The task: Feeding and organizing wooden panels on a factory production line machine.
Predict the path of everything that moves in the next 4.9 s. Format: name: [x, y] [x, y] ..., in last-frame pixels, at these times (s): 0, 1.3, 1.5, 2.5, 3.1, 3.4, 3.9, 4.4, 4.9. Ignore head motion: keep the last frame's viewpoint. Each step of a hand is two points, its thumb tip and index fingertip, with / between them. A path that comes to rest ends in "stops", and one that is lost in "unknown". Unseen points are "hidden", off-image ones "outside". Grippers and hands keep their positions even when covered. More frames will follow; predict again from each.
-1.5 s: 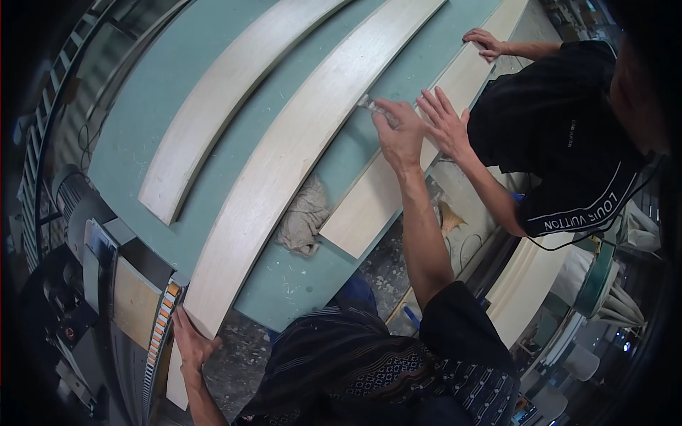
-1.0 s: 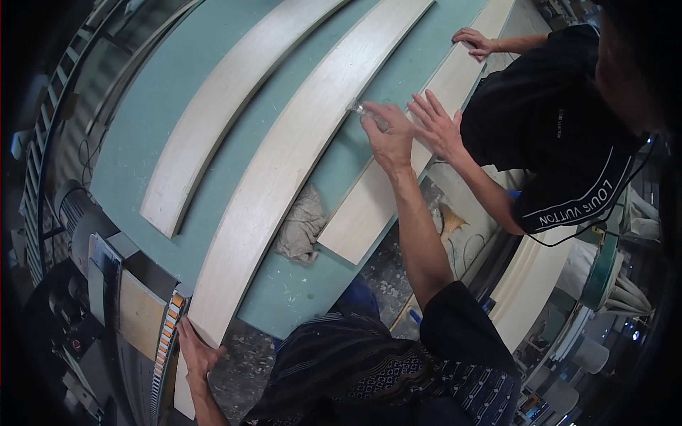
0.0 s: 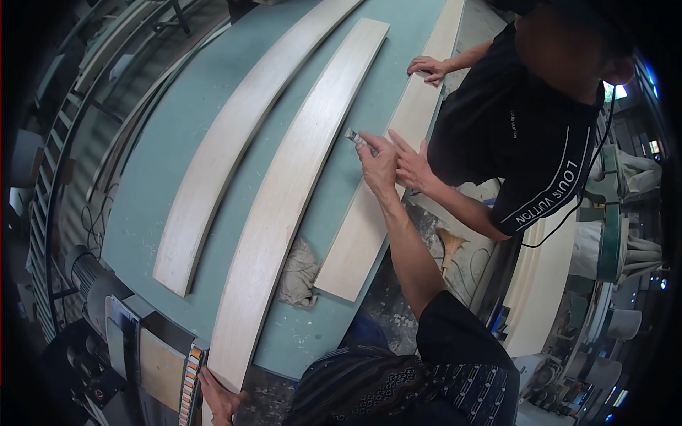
small tube of wood filler: [357, 138] [379, 59] [381, 54] [386, 51] [382, 49] [383, 48] [385, 45] [400, 109] [354, 247]
left hand: [245, 392]/[203, 367] [221, 386]/[207, 372] [238, 401]/[204, 379] [226, 394]/[206, 376] [221, 393]/[206, 375] [219, 391]/[206, 375] [227, 397]/[204, 379] [239, 392]/[204, 373] [255, 377]/[243, 366]
right hand: [360, 142]/[362, 132] [379, 59]/[379, 55] [380, 55]/[379, 49] [384, 53]/[382, 47] [384, 51]/[381, 44] [387, 48]/[384, 42] [387, 47]/[385, 41] [399, 110]/[394, 105] [355, 245]/[346, 235]

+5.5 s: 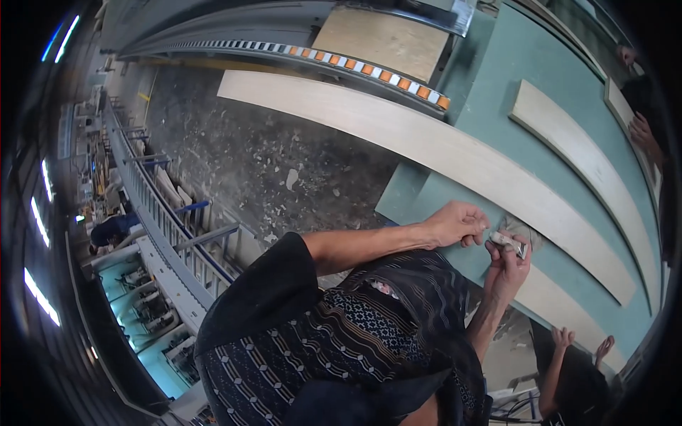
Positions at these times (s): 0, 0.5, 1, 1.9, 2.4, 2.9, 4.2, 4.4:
small tube of wood filler: [507, 243] [508, 237] [507, 240] [351, 142] [326, 138] [343, 138] [333, 139] [327, 141]
left hand: [485, 223]/[486, 228] [491, 222]/[492, 225] [478, 220]/[479, 224] [294, 159]/[301, 157] [278, 144]/[284, 144] [274, 143]/[281, 144] stops
right hand: [509, 244]/[516, 235] [511, 240]/[517, 231] [510, 241]/[512, 231] [347, 139]/[350, 133] [322, 136]/[331, 133] [340, 133]/[348, 132] [322, 135]/[349, 137] [318, 139]/[339, 138]

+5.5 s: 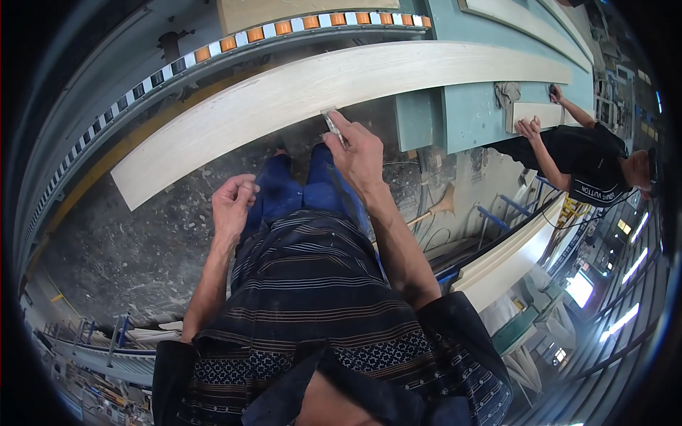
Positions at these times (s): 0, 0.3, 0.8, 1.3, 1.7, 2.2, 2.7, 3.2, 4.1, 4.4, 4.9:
small tube of wood filler: [334, 129] [338, 126] [337, 128] [338, 123] [341, 125] [347, 123] [340, 121] [346, 121] [349, 122] [348, 111] [361, 115]
right hand: [330, 139]/[334, 116] [335, 137]/[339, 115] [344, 121]/[338, 114] [335, 129]/[344, 119] [336, 130]/[344, 123] [343, 128]/[350, 121] [339, 128]/[346, 121] [342, 129]/[348, 122] [348, 128]/[355, 121] [349, 120]/[354, 116] [363, 121]/[367, 118]

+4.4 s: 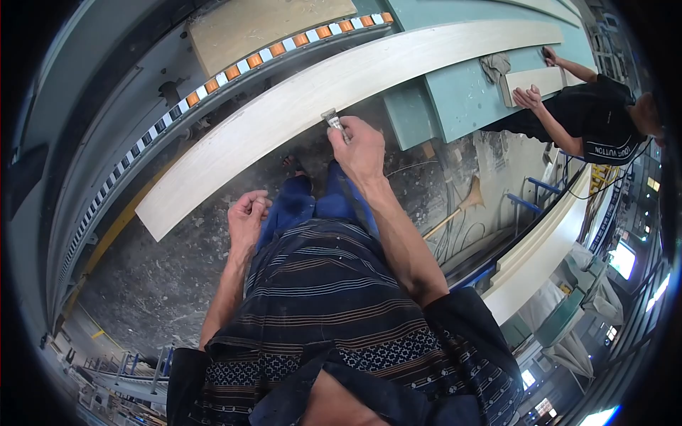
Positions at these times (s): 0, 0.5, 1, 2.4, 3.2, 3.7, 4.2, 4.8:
small tube of wood filler: [335, 122] [347, 123] [372, 112] [360, 112] [338, 131] [335, 139] [336, 139] [329, 143]
right hand: [337, 130]/[342, 126] [350, 129]/[354, 125] [356, 113]/[361, 103] [347, 106]/[353, 104] [338, 125]/[330, 129] [335, 131]/[326, 140] [334, 131]/[322, 137] [327, 135]/[317, 144]

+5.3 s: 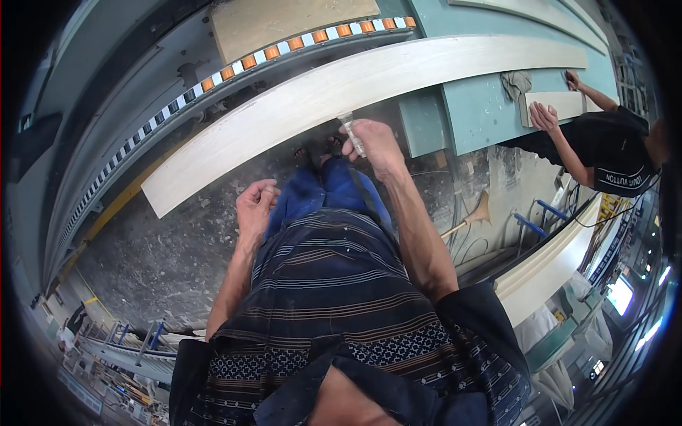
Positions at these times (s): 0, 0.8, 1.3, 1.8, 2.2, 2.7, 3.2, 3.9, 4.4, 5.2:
small tube of wood filler: [353, 136] [343, 137] [323, 145] [339, 133] [334, 135] [337, 136] [335, 137] [254, 184] [262, 180] [240, 167]
left hand: [270, 186]/[275, 182] [248, 183]/[253, 180] [243, 181]/[249, 179] [245, 181]/[251, 179] [245, 182]/[251, 179] [246, 181]/[253, 179] [244, 184]/[250, 182] [235, 197]/[241, 193] [234, 199]/[241, 195] [215, 182]/[229, 178]
right hand: [353, 125]/[341, 133] [345, 130]/[334, 130] [331, 135]/[316, 136] [343, 128]/[345, 128] [339, 131]/[340, 131] [344, 133]/[343, 132] [337, 134]/[337, 133] [255, 181]/[253, 183] [260, 173]/[259, 176] [244, 162]/[250, 148]

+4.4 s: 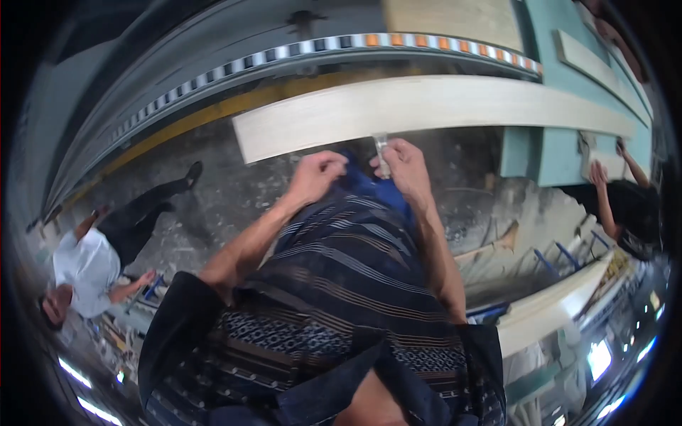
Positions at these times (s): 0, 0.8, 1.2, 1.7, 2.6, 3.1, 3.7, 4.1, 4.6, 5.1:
small tube of wood filler: [383, 155] [403, 137] [395, 143] [417, 146] [434, 153] [446, 146] [473, 214] [557, 189] [576, 192] hidden
long pale wooden panel: [450, 101] [450, 101] [450, 101] [450, 101] [450, 101] [450, 101] [490, 81] [489, 75] [486, 63] [485, 56]
left hand: [341, 165]/[347, 163] [356, 142]/[369, 142] [360, 137]/[366, 144] [386, 129]/[384, 130] [428, 137]/[430, 134] [434, 133]/[447, 118] [301, 88]/[288, 94] [296, 81]/[277, 97] [280, 47]/[259, 58] [288, 26]/[263, 32]
right hand: [384, 148]/[378, 150] [413, 134]/[420, 123] [399, 146]/[412, 131] [417, 149]/[419, 143] [442, 146]/[430, 149] [449, 150]/[436, 154] [486, 212]/[481, 208] [566, 192]/[565, 184] [587, 194]/[584, 189] [583, 195]/[579, 186]

